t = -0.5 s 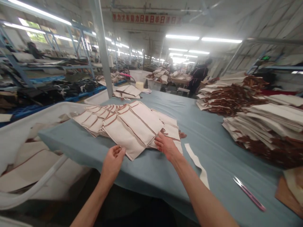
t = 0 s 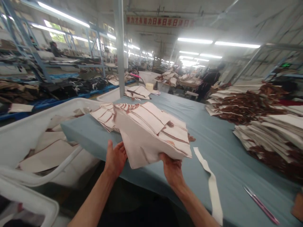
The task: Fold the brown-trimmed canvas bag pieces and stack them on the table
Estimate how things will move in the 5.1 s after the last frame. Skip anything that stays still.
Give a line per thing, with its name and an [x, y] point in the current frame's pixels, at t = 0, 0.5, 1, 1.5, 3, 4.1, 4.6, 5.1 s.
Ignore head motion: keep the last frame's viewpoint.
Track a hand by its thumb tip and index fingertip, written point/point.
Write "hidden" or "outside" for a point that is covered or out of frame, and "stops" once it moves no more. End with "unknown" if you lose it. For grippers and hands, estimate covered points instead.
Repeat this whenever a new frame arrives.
brown-trimmed canvas bag piece: [144, 142] outside outside outside hidden hidden hidden hidden
left hand: [114, 136]/[127, 139] [120, 137]/[126, 139] [127, 213]/[133, 208] outside unknown
right hand: [158, 154]/[153, 154] [176, 219]/[170, 222] outside outside unknown

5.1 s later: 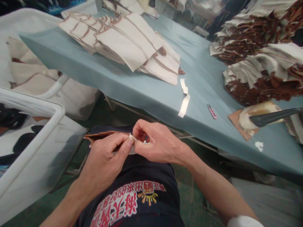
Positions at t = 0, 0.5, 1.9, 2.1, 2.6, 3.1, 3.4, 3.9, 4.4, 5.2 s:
brown-trimmed canvas bag piece: [129, 144] [135, 149] [135, 146] [134, 147] [136, 147] [131, 146] [137, 144] [139, 144] [141, 143] [135, 142]
left hand: [133, 139]/[133, 150] [133, 139]/[136, 148] [130, 142]/[134, 151] [133, 142]/[135, 153] [132, 145]/[138, 152] unknown
right hand: [132, 144]/[136, 140] [139, 146]/[137, 142] [139, 147]/[140, 154] [140, 146]/[140, 155] [140, 148]/[139, 154] [139, 148]/[135, 151] [146, 148]/[138, 148] [147, 151]/[144, 156] [146, 140]/[147, 144] [146, 139]/[145, 142]

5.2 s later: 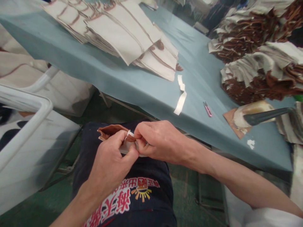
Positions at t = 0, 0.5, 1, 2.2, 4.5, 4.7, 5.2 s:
brown-trimmed canvas bag piece: [127, 140] [133, 148] [135, 146] [125, 148] hidden [163, 130] [169, 129]
stack of white fabric strips: [182, 95] [182, 95] [182, 95] [182, 95] [182, 89] [182, 91] [187, 89]
left hand: [131, 144]/[133, 148] [129, 147]/[133, 153] [133, 142]/[133, 157] [118, 150]/[123, 152] unknown
right hand: [139, 137]/[138, 140] [138, 144]/[140, 145] [138, 151]/[141, 148] [134, 150]/[131, 161] [169, 108]/[173, 98] [168, 112]/[174, 99] [177, 109]/[175, 111]

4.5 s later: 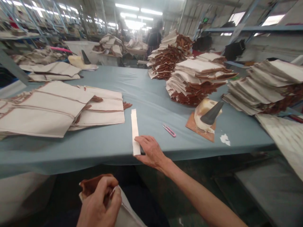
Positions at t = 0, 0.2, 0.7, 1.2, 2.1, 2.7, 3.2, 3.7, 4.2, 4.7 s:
brown-trimmed canvas bag piece: hidden [123, 206] [133, 197] [134, 198] [129, 203] [119, 183] [112, 176] [113, 174] [105, 204] outside
stack of white fabric strips: [135, 131] [136, 133] [137, 131] [136, 130] [133, 130] [128, 140] stops
single white fabric strip: hidden hidden hidden [137, 133] [137, 134] [139, 116] [142, 104] [138, 82] [89, 138] [87, 207]
right hand: [135, 153]/[132, 142] [136, 158]/[133, 143] [138, 154]/[139, 156] [140, 147]/[141, 153] [140, 136]/[142, 137] [136, 103]/[139, 102] [142, 87]/[141, 89] [137, 74]/[136, 81] [68, 104]/[90, 117] [89, 166]/[112, 173]

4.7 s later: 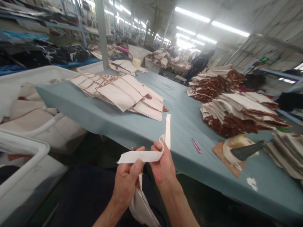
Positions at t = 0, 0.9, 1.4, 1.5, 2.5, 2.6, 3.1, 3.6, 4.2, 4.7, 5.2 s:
brown-trimmed canvas bag piece: [141, 205] [124, 199] [102, 205] [102, 205] [122, 185] [123, 186] [122, 194] [121, 194] [119, 192] [121, 185] [118, 188]
single white fabric strip: [144, 156] [138, 164] [129, 192] [130, 193] [134, 184] [136, 182] [135, 180] [133, 177] [131, 176] [134, 178] [131, 175]
left hand: [141, 156]/[145, 152] [93, 162]/[102, 184] [85, 188]/[85, 215] [84, 190]/[84, 216] [122, 178]/[129, 188] [125, 177]/[132, 183] [125, 181]/[130, 193] [120, 173]/[111, 198] [118, 172]/[110, 195] [122, 180]/[126, 179] [115, 173]/[106, 192]
right hand: [159, 132]/[160, 146] [137, 161]/[133, 172] [115, 202]/[113, 208] [116, 201]/[113, 207] [132, 178]/[133, 188] [134, 175]/[135, 185] [131, 173]/[133, 180] [128, 170]/[130, 178] [126, 169]/[127, 177] [125, 169]/[126, 178] [122, 172]/[125, 177]

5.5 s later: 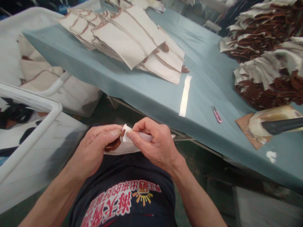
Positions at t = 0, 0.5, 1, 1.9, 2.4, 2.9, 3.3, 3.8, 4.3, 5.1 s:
brown-trimmed canvas bag piece: [125, 144] [129, 143] [122, 140] [129, 157] [130, 157] [132, 157] [132, 157] [133, 155] [129, 149] [132, 155]
single white fabric strip: [140, 136] [141, 135] [135, 142] hidden hidden hidden hidden hidden hidden hidden
left hand: [123, 131]/[122, 145] [129, 137]/[132, 138] [127, 140]/[133, 143] [125, 144]/[134, 144] [125, 140]/[127, 155] [127, 139]/[125, 158] [125, 138]/[123, 156] [127, 148]/[132, 149] [125, 146]/[129, 150] [123, 147]/[132, 154]
right hand: [128, 131]/[133, 137] [128, 130]/[133, 136] [131, 136]/[137, 138] [123, 145]/[137, 147] [127, 145]/[139, 152] [121, 148]/[138, 150] [124, 146]/[137, 148] [118, 146]/[138, 146] [126, 144]/[139, 145] [129, 144]/[141, 148]

